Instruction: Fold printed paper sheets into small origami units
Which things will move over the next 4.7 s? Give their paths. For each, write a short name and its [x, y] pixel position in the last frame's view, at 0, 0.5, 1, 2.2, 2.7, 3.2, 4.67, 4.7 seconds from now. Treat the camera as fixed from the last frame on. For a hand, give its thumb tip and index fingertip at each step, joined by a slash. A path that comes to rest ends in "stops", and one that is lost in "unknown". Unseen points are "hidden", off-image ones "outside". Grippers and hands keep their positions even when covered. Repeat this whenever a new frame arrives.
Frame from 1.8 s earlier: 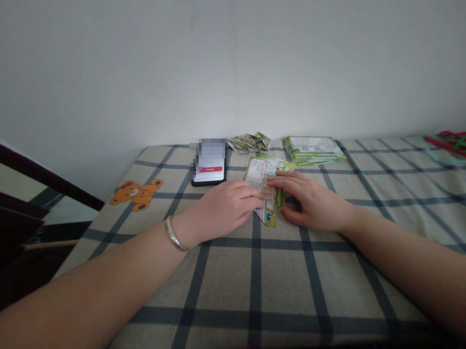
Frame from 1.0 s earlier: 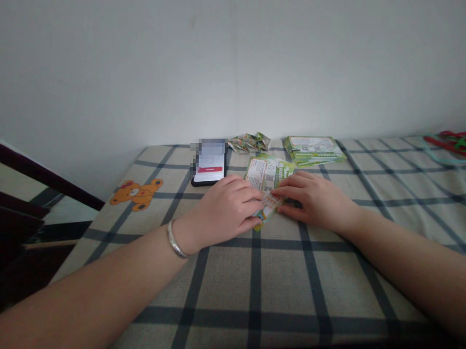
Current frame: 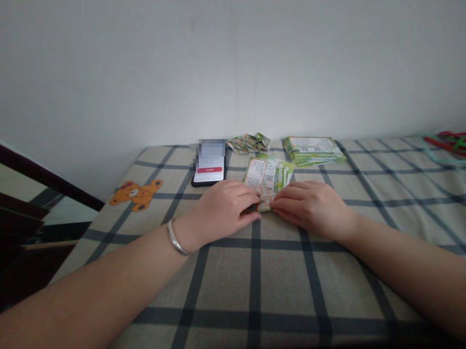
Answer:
left hand: [259, 215]/[261, 203] [261, 218]/[259, 208] [259, 212]/[259, 212] [253, 217]/[257, 212] [255, 219]/[257, 213] [257, 217]/[256, 213] [260, 216]/[263, 207] [260, 216]/[263, 207]
right hand: [276, 209]/[274, 208] [276, 214]/[276, 214] [277, 218]/[275, 215] [279, 216]/[268, 209] [286, 213]/[268, 204] [285, 212]/[273, 207] unknown

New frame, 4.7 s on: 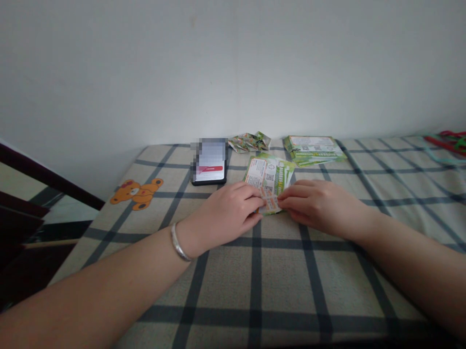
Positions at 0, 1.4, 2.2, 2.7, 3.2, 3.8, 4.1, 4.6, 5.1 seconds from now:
left hand: [262, 215]/[264, 207] [258, 210]/[251, 209] [260, 205]/[250, 206] [259, 205]/[249, 204] [257, 205]/[251, 201] [258, 215]/[258, 209] [260, 210]/[254, 211] [259, 201]/[254, 205] [257, 202]/[262, 198]
right hand: [288, 210]/[281, 211] [281, 203]/[285, 207] [268, 201]/[274, 206] [268, 200]/[273, 204] [271, 198]/[277, 201] [279, 212]/[277, 213] [278, 206]/[280, 209] [271, 200]/[275, 203] [269, 198]/[273, 200]

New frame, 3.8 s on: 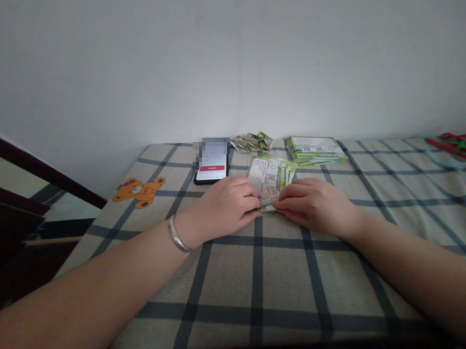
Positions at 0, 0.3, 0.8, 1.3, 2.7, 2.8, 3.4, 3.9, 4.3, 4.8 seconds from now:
left hand: [260, 213]/[260, 208] [262, 209]/[255, 209] [261, 200]/[255, 204] [259, 201]/[264, 197] [259, 211]/[267, 205] [259, 211]/[267, 205] [260, 210]/[267, 206] [260, 209]/[268, 205] stops
right hand: [281, 211]/[279, 212] [280, 205]/[282, 208] [272, 198]/[277, 202] [271, 197]/[274, 199] [282, 201]/[275, 206] [282, 203]/[276, 207] [291, 203]/[290, 210] [286, 198]/[283, 196] [287, 202]/[293, 204] [286, 195]/[291, 202]

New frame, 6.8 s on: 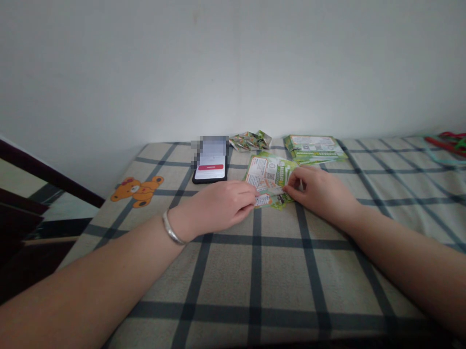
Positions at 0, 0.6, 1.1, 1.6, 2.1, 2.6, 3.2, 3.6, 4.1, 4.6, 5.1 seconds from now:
folded green and white printed paper: [270, 194] [265, 195] [261, 193] [260, 191] [265, 192] [269, 192] [268, 192] [268, 194] [266, 190] stops
left hand: [253, 206]/[260, 204] [255, 213]/[262, 202] [254, 210]/[257, 203] [251, 207]/[255, 201] [252, 204]/[248, 205] [254, 201]/[248, 205] [253, 200]/[247, 202] [252, 201]/[258, 193] [253, 195]/[261, 184] [254, 198]/[265, 179] [253, 191]/[267, 172]
right hand: [287, 187]/[293, 190] [278, 201]/[267, 200] [273, 199]/[264, 200] [276, 197]/[269, 197] [287, 196]/[281, 197] [297, 195]/[292, 197] [286, 194]/[282, 186] [282, 196]/[277, 187] [279, 191]/[275, 184] [279, 194]/[275, 186] [280, 191]/[278, 189]

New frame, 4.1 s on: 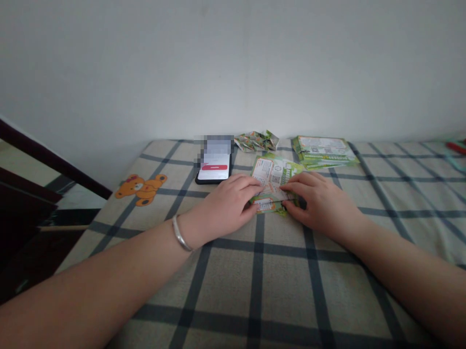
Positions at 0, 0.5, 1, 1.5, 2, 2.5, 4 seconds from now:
folded green and white printed paper: [271, 199] [271, 200] [272, 198] [280, 202] [276, 206] [275, 205] [273, 204]
left hand: [257, 204]/[266, 192] [258, 207]/[271, 188] [257, 201]/[273, 181] [267, 207]/[275, 203] [259, 203]/[267, 210] [262, 208]/[271, 210] [263, 212]/[264, 211]
right hand: [285, 201]/[281, 192] [285, 204]/[281, 194] [287, 202]/[285, 199] [295, 201]/[294, 205] [293, 211]/[281, 205] [288, 211]/[281, 210] [285, 213]/[284, 216]

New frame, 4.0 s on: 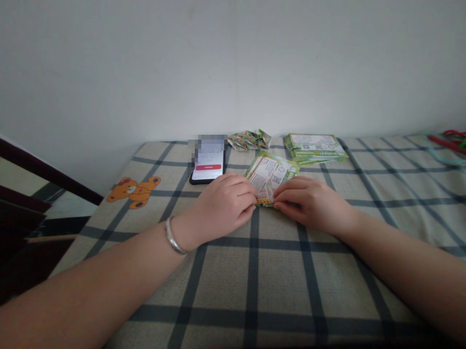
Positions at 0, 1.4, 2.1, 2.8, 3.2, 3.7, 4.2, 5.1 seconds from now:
left hand: [255, 206]/[257, 205] [257, 202]/[256, 203] [257, 203]/[256, 202] [256, 211]/[261, 210] [256, 210]/[258, 211] [253, 213]/[249, 213] [248, 211]/[246, 213] [255, 210]/[248, 209]
right hand: [276, 205]/[276, 209] [273, 200]/[277, 205] [276, 198]/[277, 199] [276, 198]/[274, 201] [276, 209]/[272, 211] [283, 208]/[279, 211] [294, 206]/[288, 212] [287, 203]/[278, 198]

